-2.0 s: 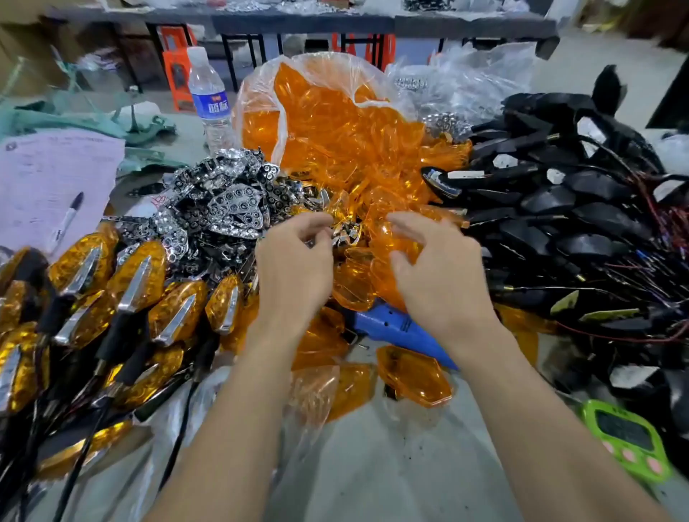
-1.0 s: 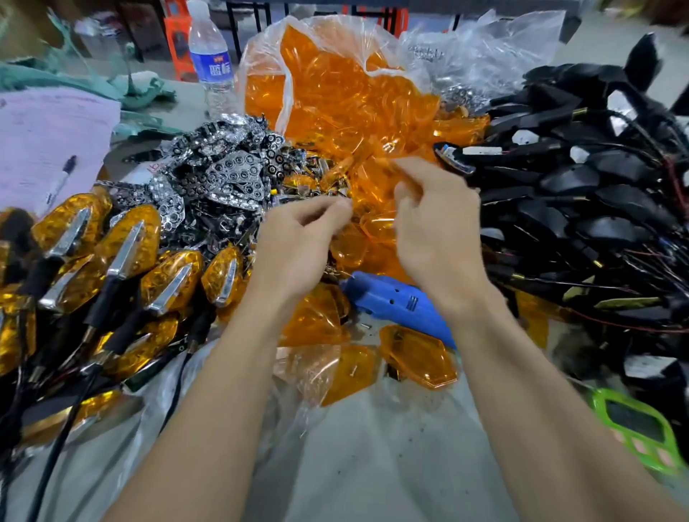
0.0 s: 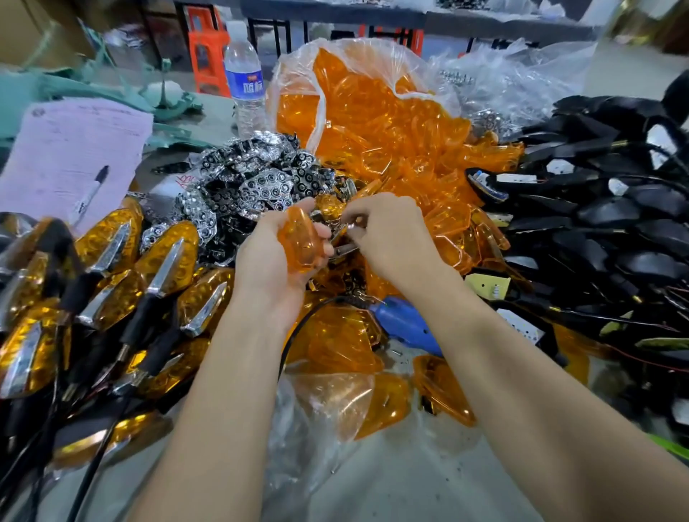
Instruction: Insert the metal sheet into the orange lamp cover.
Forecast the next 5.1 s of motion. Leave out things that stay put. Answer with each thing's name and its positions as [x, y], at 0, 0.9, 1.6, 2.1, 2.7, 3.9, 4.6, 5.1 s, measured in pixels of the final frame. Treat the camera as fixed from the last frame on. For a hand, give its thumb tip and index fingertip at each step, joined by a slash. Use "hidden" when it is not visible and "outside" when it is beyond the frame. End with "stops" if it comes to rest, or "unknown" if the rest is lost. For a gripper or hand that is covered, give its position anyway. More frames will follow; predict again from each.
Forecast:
orange lamp cover: [300, 239] [369, 266] [372, 267] [388, 247] [392, 257] [383, 254] [403, 269] [425, 453]
chrome metal strip: [344, 230] [387, 245] [390, 260] [428, 254] [419, 257] [390, 254] [409, 258] [436, 457]
left hand: [286, 216]/[314, 206] [361, 232]/[377, 228] [377, 243]/[376, 219] [386, 260]/[385, 204] [401, 252]/[388, 230] [385, 238]/[374, 216] [401, 227]/[391, 220] [389, 300]/[405, 298]
right hand: [356, 223]/[344, 225] [403, 280]/[397, 274] [384, 279]/[402, 241] [412, 270]/[429, 243] [404, 276]/[414, 257] [403, 267]/[413, 238] [405, 281]/[404, 271] [463, 463]/[427, 458]

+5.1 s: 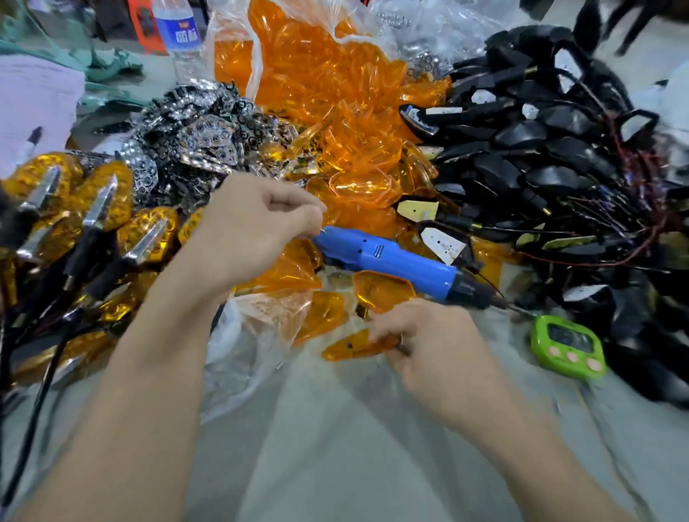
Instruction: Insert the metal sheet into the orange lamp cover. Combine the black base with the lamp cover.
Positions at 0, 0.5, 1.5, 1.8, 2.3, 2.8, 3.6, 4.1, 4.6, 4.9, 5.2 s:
black lamp base with LED board and cable: hidden hidden hidden hidden [541, 301] [543, 288] [318, 189] [328, 211] [336, 200] [336, 199] [319, 200]
black lamp base with yellow board: [422, 211] [422, 211] [440, 139] [383, 150] [429, 198] stops
left hand: [318, 218]/[330, 212] [376, 252]/[395, 256] [387, 196]/[389, 174] [381, 163]/[397, 155] [419, 190]/[406, 154] [568, 288]/[536, 271] [312, 175]/[333, 159] [313, 190]/[336, 176] [325, 191]/[345, 177] [327, 194]/[340, 177] [308, 191]/[324, 180]
right hand: [393, 352]/[360, 349] [469, 235]/[472, 229] [461, 135]/[466, 128] [407, 153]/[408, 151] [513, 201]/[493, 194] [558, 272]/[535, 262] [331, 195]/[336, 195] [345, 202]/[334, 213] [348, 198]/[351, 217] [341, 200]/[349, 221] [325, 227]/[303, 231]

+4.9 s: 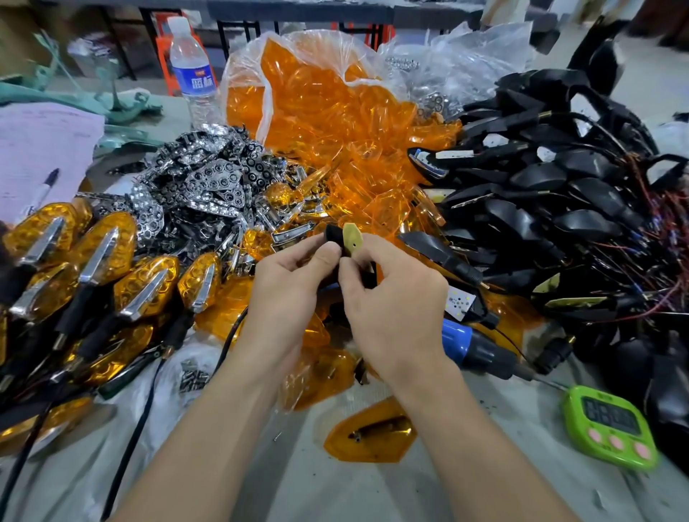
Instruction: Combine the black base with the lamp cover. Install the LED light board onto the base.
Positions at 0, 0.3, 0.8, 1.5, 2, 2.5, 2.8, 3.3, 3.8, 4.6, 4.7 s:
black lamp base with LED board and cable: [344, 250] [326, 251] [345, 268] [353, 261] [327, 234] [253, 242] [259, 243] [267, 249] [307, 262] stops
chrome LED reflector plate: hidden hidden hidden hidden hidden hidden hidden [222, 137] [310, 254] [306, 246] [307, 247]
left hand: [334, 245]/[349, 230] [316, 241]/[332, 230] [332, 243]/[343, 233] [355, 269]/[366, 236] [328, 235]/[347, 216] [247, 240]/[257, 229] [255, 243]/[266, 236] [259, 245]/[263, 234] [298, 241]/[309, 231] [299, 240]/[313, 232] [290, 231]/[313, 231]
right hand: [349, 253]/[357, 276] [332, 282]/[308, 288] [344, 275]/[331, 237] [352, 257]/[344, 244] [329, 233]/[326, 211] [246, 163]/[224, 169] [230, 170]/[208, 161] [242, 146]/[236, 158] [318, 250]/[331, 247] [319, 246]/[316, 233] [318, 244]/[318, 234]

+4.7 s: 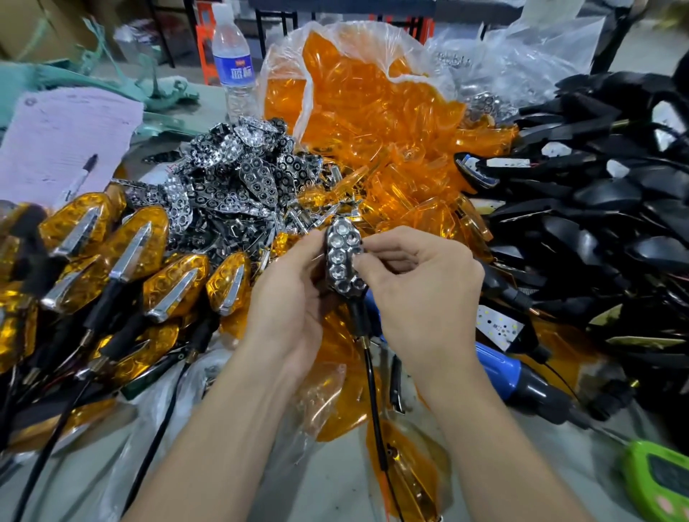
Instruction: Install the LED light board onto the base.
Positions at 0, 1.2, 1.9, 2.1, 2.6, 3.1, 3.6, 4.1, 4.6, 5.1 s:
orange lamp cover: [407, 474] [407, 474] [407, 474] [407, 474] [407, 474] [407, 474] [397, 460] [373, 264] [376, 254] [367, 254]
chrome metal strip: [411, 481] [411, 481] [411, 481] [411, 481] [411, 481] [411, 481] [396, 461] [392, 359] [389, 264] [383, 267]
black lamp base with LED board and cable: [343, 267] [338, 256] [303, 236] [303, 234] [319, 233] [319, 251] [341, 278] [350, 284] [354, 270] [355, 277]
chrome LED reflector plate: [343, 256] [335, 243] [294, 225] [295, 223] [314, 222] [308, 237] [341, 264] [349, 261] [353, 252] [349, 246]
left hand: [326, 238]/[350, 239] [340, 261]/[340, 226] [308, 237]/[305, 215] [309, 237]/[307, 210] [326, 242]/[321, 197] [315, 241]/[333, 231] [346, 274]/[348, 261] [364, 275]/[363, 245] [360, 272]/[381, 238] [349, 257]/[371, 232]
right hand: [356, 254]/[357, 244] [384, 238]/[379, 237] [364, 322]/[362, 357] [361, 320]/[359, 354] [362, 324]/[358, 359] [402, 344]/[402, 364] [399, 448]/[382, 421] [369, 272]/[373, 255] [370, 291]/[386, 239] [362, 282]/[383, 237]

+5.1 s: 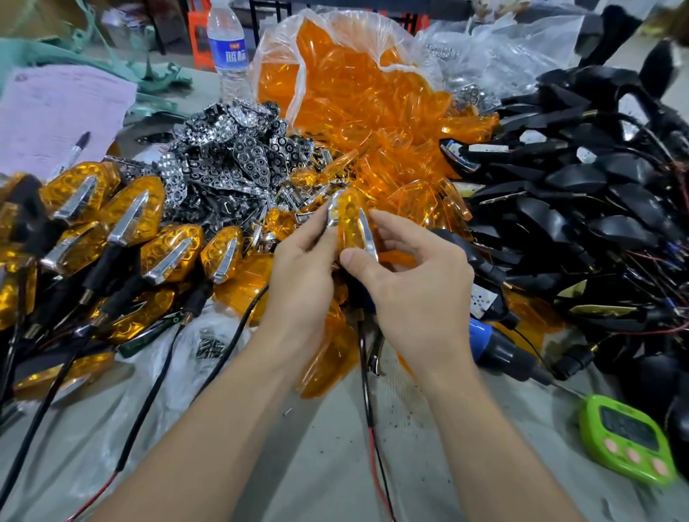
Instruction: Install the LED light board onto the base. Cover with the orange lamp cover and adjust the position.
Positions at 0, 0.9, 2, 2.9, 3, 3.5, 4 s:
orange lamp cover: [353, 224] [364, 229] [352, 254] [342, 265] [341, 265] [343, 257] [361, 255]
chrome metal strip: [367, 234] [377, 240] [346, 258] [339, 266] [338, 266] [334, 271] hidden
black lamp base with LED board and cable: [342, 245] [348, 232] [350, 263] [357, 266] [356, 267] [366, 259] [382, 259]
left hand: [337, 229]/[358, 205] [361, 255]/[350, 208] [332, 218]/[354, 226] [325, 204]/[373, 246] [326, 202]/[370, 250] [317, 211]/[386, 234] [349, 224]/[399, 240]
right hand: [348, 248]/[369, 208] [357, 262]/[375, 214] [337, 264]/[358, 227] [332, 287]/[327, 246] [331, 287]/[323, 248] [340, 283]/[338, 232] [344, 255]/[345, 230]

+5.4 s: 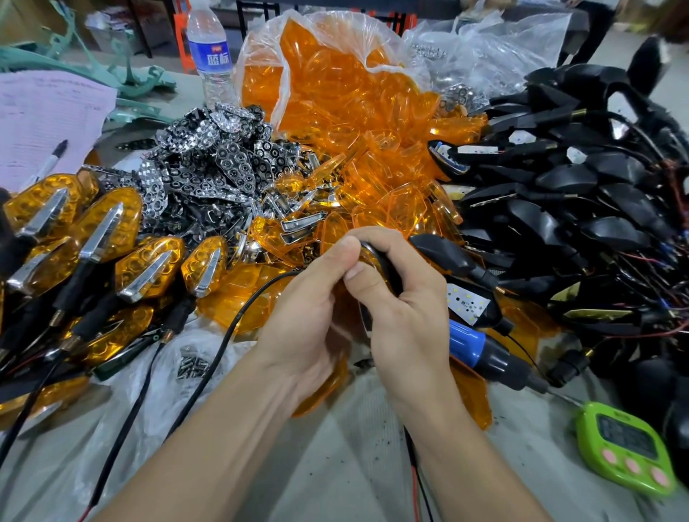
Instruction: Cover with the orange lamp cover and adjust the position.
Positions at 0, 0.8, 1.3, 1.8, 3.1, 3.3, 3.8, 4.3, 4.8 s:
orange lamp cover: [369, 258] [390, 265] [384, 264] [383, 268] [386, 274] [383, 270] [417, 242] [424, 246] [406, 262]
chrome metal strip: hidden [385, 283] [402, 270] [404, 275] [404, 277] [409, 270] [417, 256] [425, 241] [406, 258]
black lamp base with LED board and cable: [385, 268] [371, 291] [371, 251] [368, 258] [380, 254] [377, 251] [399, 232] [398, 239] [380, 261]
left hand: [357, 243]/[384, 245] [375, 249]/[371, 224] [393, 263]/[387, 218] [401, 273]/[391, 227] [405, 279]/[399, 217] [407, 269]/[404, 224] [375, 307]/[365, 205] [388, 253]/[388, 214] [390, 285]/[390, 223]
right hand: [347, 264]/[341, 245] [383, 243]/[366, 232] [413, 240]/[381, 216] [410, 247]/[393, 232] [424, 241]/[379, 223] [416, 247]/[371, 229] [448, 235]/[431, 224] [448, 239]/[421, 241] [428, 250]/[397, 251]

